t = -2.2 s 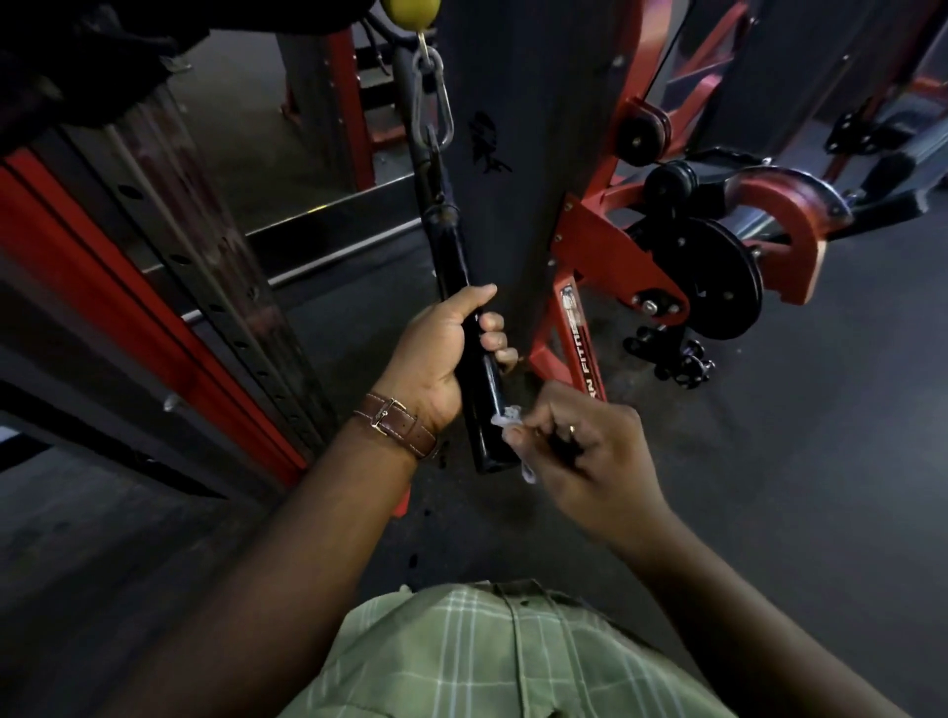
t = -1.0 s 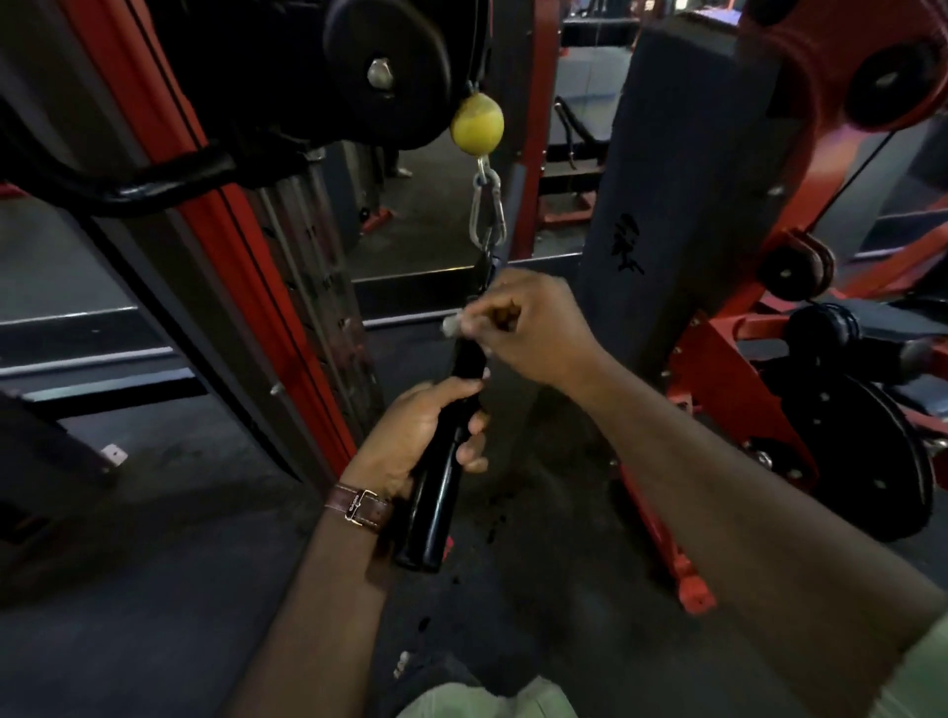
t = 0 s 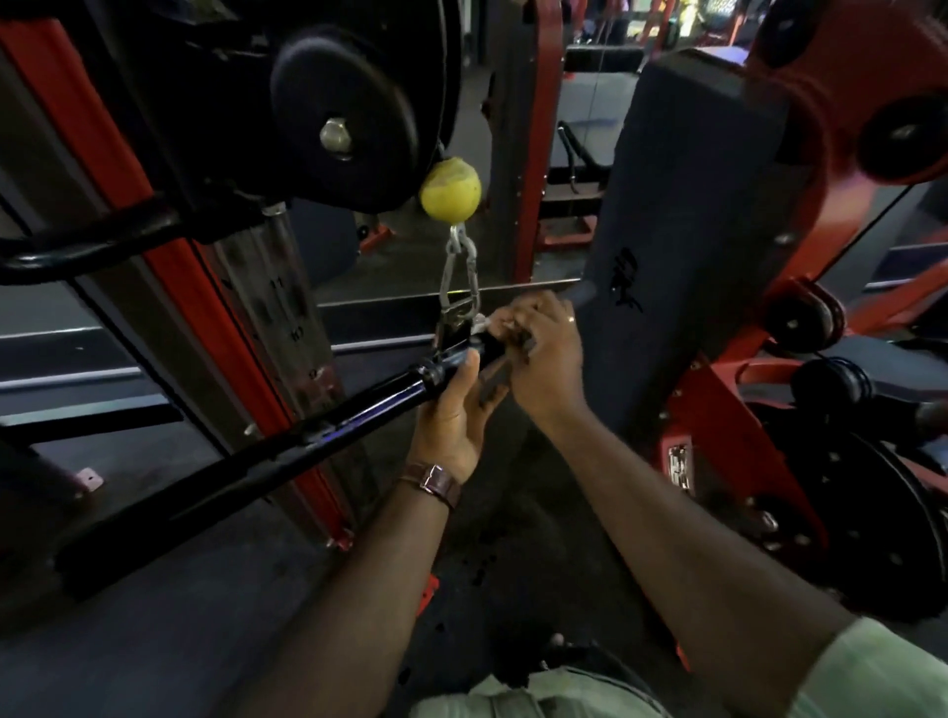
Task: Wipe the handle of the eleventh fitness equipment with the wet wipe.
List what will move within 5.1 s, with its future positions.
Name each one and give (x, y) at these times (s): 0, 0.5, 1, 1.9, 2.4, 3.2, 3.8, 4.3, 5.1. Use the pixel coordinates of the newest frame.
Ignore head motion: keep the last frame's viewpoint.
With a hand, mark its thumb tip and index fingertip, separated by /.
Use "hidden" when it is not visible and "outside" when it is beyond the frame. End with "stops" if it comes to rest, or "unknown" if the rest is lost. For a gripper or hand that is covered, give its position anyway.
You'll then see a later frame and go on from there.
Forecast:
white wet wipe: (480, 323) (527, 300) (512, 332) (494, 309) (509, 311) (531, 314) (577, 292) (550, 307) (598, 310)
black straight bar cable handle: (437, 373) (459, 361) (455, 368) (450, 360) (448, 350) (448, 361) (449, 361) (447, 366) (473, 349)
left hand: (496, 354)/(493, 339) (504, 325)/(507, 316) (495, 320)/(499, 322) (486, 341)/(501, 324) (493, 335)/(479, 312) (533, 342)/(528, 327) (532, 336)/(522, 320) (545, 328)/(537, 319) (605, 346)/(595, 339)
right hand: (502, 336)/(495, 330) (536, 318)/(531, 309) (528, 352)/(526, 348) (508, 321)/(495, 314) (490, 310)/(487, 313) (552, 326)/(545, 309) (580, 325)/(580, 302) (561, 338)/(559, 319) (576, 329)/(586, 317)

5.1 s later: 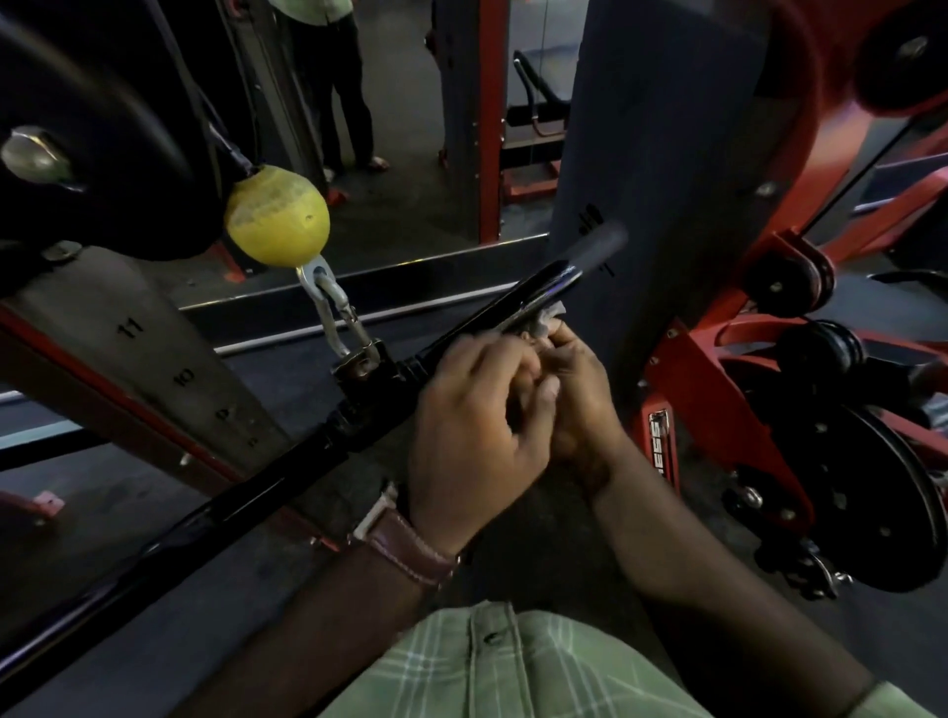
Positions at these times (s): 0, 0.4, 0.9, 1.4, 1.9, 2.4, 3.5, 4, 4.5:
white wet wipe: (545, 321) (540, 309) (526, 280) (562, 260) (588, 282) (531, 328) (517, 297) (548, 296) (512, 315)
black straight bar cable handle: (378, 407) (371, 401) (366, 410) (353, 423) (353, 434) (330, 441) (303, 473) (302, 461) (322, 436)
left hand: (548, 385)/(536, 377) (491, 342)/(460, 327) (476, 364)/(455, 335) (470, 365)/(442, 358) (473, 363)/(443, 352) (436, 378)/(417, 365) (411, 413)/(395, 409) (424, 399)/(408, 384) (443, 379)/(421, 365)
right hand: (521, 344)/(530, 333) (545, 335)/(549, 314) (506, 311)/(507, 298) (564, 280)/(567, 258) (582, 299)/(573, 296) (534, 325)/(526, 311) (529, 322)/(519, 308) (557, 333)/(546, 312) (512, 342)/(518, 318)

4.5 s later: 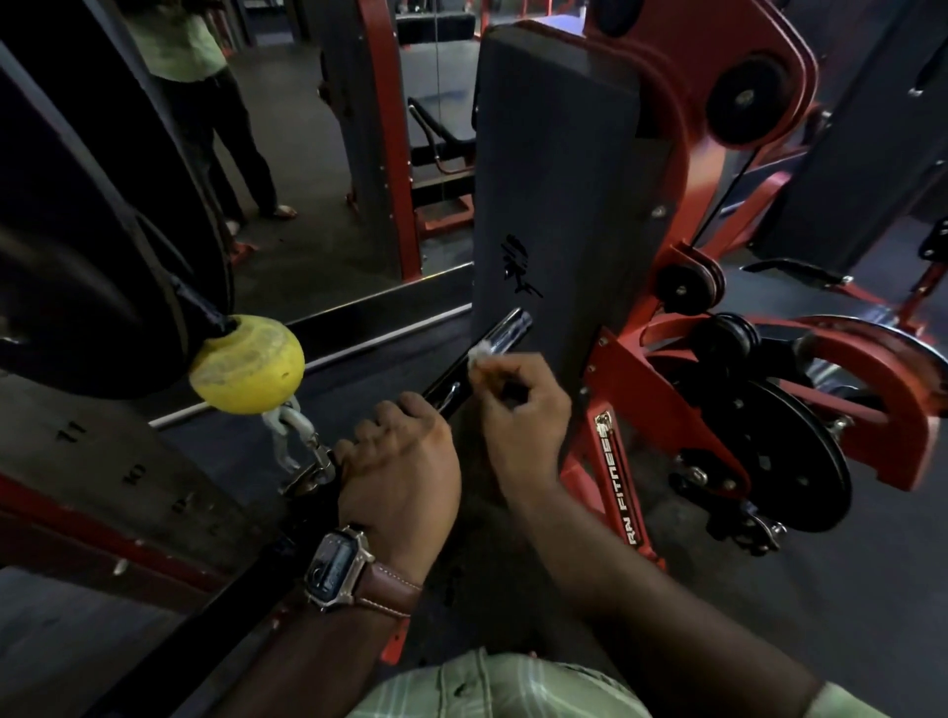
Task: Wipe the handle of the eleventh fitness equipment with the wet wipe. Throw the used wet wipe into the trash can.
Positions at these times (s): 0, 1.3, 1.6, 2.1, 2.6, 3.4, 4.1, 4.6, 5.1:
white wet wipe: (481, 352) hidden hidden (527, 341) (507, 402) outside hidden hidden hidden
black straight bar cable handle: (320, 506) (327, 508) (327, 513) (330, 512) (341, 505) (333, 626) hidden hidden hidden
left hand: (428, 424)/(401, 414) (437, 436)/(411, 431) (431, 452)/(409, 445) (439, 434)/(412, 418) (472, 438)/(441, 398) outside unknown
right hand: (484, 378)/(488, 355) (511, 317)/(503, 319) (510, 303)/(498, 325) (525, 342)/(517, 333) (512, 419)/(498, 404) outside unknown

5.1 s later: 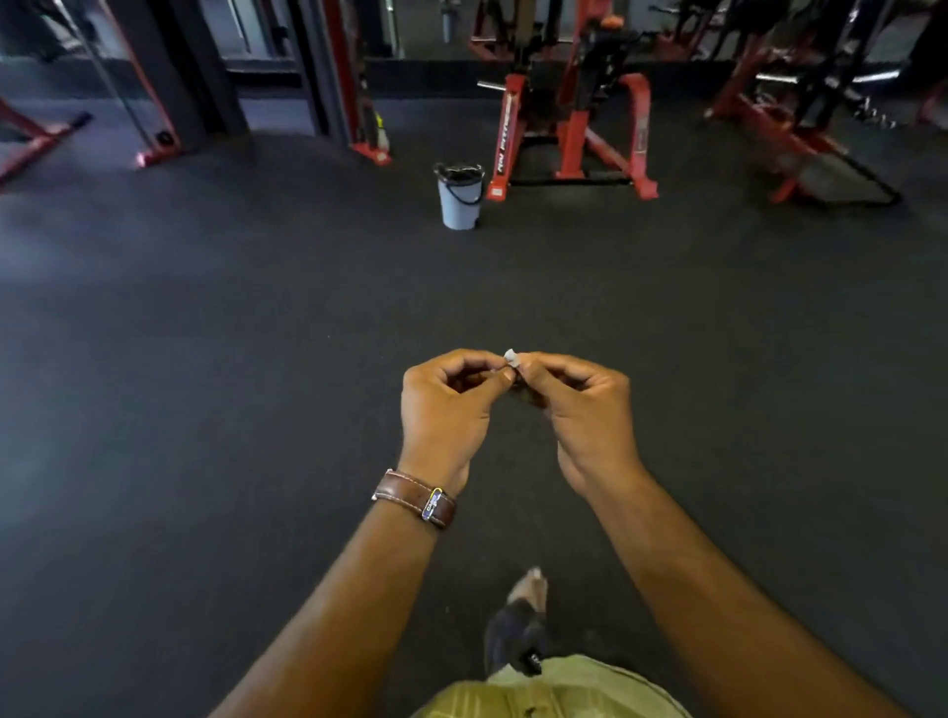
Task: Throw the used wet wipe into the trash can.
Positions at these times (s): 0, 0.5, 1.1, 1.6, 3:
white wet wipe: (511, 361) (481, 184) (467, 90) (476, 64) (463, 76)
left hand: (510, 377)/(506, 366) (481, 187)/(478, 175) (465, 94)/(466, 88) (474, 68)/(475, 65) (455, 71)/(457, 66)
right hand: (521, 365)/(518, 359) (490, 189)/(486, 177) (470, 92)/(470, 88) (479, 67)/(479, 66) (465, 78)/(466, 77)

